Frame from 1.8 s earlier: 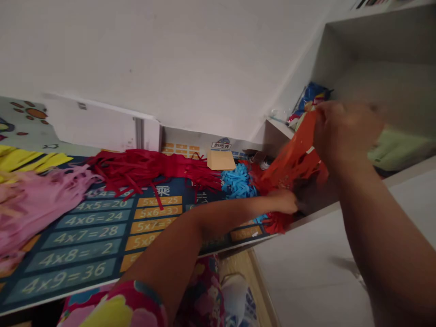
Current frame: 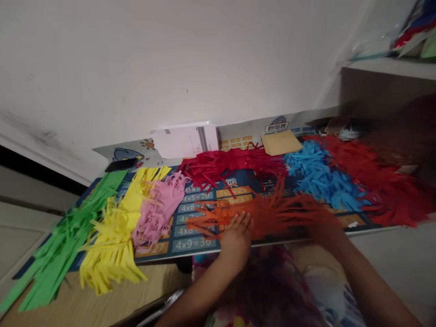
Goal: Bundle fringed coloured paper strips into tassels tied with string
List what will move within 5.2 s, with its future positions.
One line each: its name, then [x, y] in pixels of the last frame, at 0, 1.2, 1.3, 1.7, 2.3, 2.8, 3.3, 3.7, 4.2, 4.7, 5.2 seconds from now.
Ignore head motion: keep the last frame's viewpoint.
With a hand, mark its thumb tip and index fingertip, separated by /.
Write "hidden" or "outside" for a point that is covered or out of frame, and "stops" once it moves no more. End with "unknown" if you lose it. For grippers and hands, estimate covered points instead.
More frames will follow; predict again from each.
orange fringed paper sheet: [258, 216] [253, 222] [248, 222] [253, 211] [251, 210] [251, 209] [251, 210] [257, 208] [255, 207] [254, 205] [251, 207]
left hand: [245, 230]/[254, 221] [239, 231]/[243, 216] [228, 230]/[233, 214] [244, 237]/[245, 217] [240, 208]/[237, 212] [239, 205]/[237, 211] [238, 205]/[237, 210] [244, 206]/[244, 205] [246, 218]/[245, 212] [243, 212]/[245, 213] [237, 208]/[237, 210]

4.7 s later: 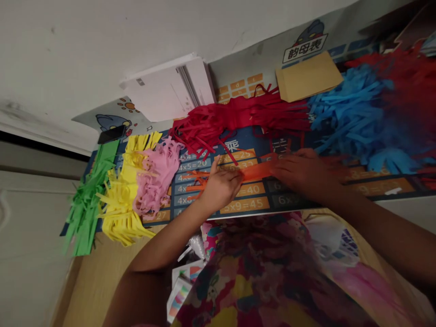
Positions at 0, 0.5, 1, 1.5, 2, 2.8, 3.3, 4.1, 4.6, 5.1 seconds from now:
left hand: [243, 181]/[245, 180] [236, 176]/[237, 177] [237, 172]/[233, 176] [246, 180]/[243, 178] [237, 174]/[237, 177] [234, 170]/[233, 173] unknown

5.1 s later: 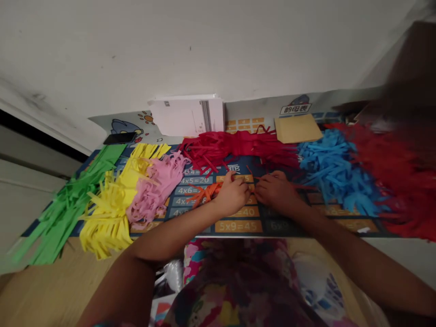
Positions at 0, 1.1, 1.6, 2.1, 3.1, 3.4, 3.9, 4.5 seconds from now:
orange fringed paper sheet: [252, 191] [257, 222] [245, 222] [245, 228] [244, 239] [245, 234] [245, 237] [241, 240]
right hand: [257, 191]/[259, 196] [270, 219]/[277, 221] [291, 164]/[283, 166] [302, 156]/[303, 156] [262, 206]/[261, 210] [263, 208]/[263, 213] [263, 210]/[264, 215] [262, 216]/[261, 220]

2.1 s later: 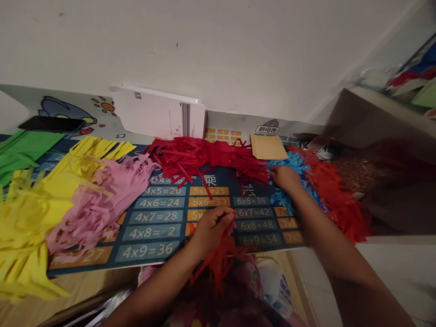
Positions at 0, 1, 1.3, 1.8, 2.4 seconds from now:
orange fringed paper sheet: [221, 250] [219, 263] [220, 257] [220, 260] [215, 264]
left hand: [235, 212]/[234, 222] [233, 226]/[235, 230] [233, 230]/[235, 231] [236, 231]/[238, 233] [241, 242]/[240, 236]
right hand: [272, 173]/[272, 173] [239, 224]/[237, 228] [241, 226]/[240, 231] [240, 228]/[240, 233] [238, 235]/[237, 239]

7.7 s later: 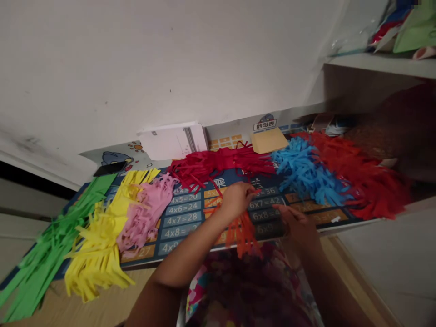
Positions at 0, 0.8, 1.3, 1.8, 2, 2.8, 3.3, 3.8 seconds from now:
orange fringed paper sheet: [242, 225] [239, 231] [241, 232] [243, 238] [242, 238] [241, 240] [241, 244] [239, 247]
short white string tie: [285, 201] [264, 199] [255, 210] [260, 210] [256, 214] [258, 217] [256, 220] [254, 214]
left hand: [254, 193]/[254, 193] [248, 208]/[250, 208] [246, 210]/[248, 209] [246, 216]/[249, 216] [246, 217]/[247, 217] [246, 219]/[247, 220] [247, 222]/[248, 224] [245, 223]/[244, 227]
right hand: [276, 205]/[270, 206] [252, 207]/[248, 207] [252, 210]/[246, 210] [252, 214]/[247, 214] [249, 216]/[245, 216] [251, 219]/[246, 219] [250, 222]/[247, 221] [247, 224]/[247, 225]

